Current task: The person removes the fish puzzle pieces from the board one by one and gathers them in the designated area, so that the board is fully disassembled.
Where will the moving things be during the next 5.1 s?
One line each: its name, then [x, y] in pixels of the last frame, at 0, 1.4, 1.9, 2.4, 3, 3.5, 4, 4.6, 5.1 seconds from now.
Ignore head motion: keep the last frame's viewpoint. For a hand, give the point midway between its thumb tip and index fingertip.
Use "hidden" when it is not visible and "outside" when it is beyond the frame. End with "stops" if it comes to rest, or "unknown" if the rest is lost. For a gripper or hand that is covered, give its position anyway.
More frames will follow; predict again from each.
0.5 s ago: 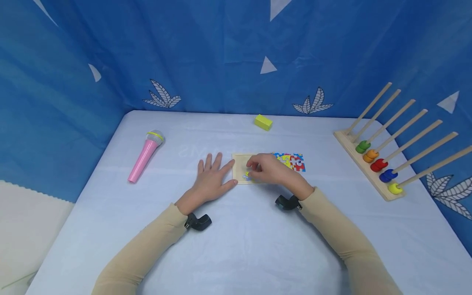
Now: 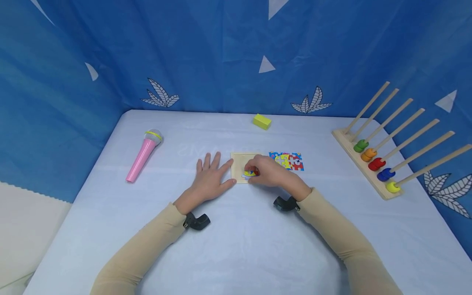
yellow and blue puzzle piece: [249, 174] [249, 173] [269, 165] [286, 168] [288, 174] stops
right hand: [246, 177] [249, 174] [267, 168] [286, 171] [290, 175] [289, 176] [287, 180] stops

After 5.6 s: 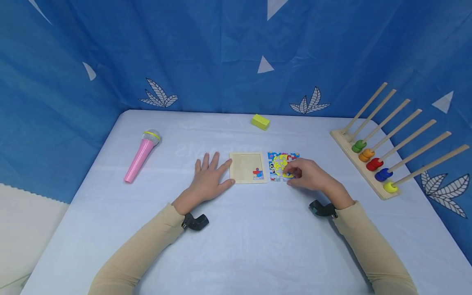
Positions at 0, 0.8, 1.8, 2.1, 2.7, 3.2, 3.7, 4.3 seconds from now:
red and blue puzzle piece: [258, 174] [258, 174] [258, 173] [258, 173] [258, 172] [259, 171] [277, 164] [298, 172]
right hand: [286, 180] [270, 172] [254, 177] [254, 178] [255, 179] [256, 176] [276, 167] [298, 175]

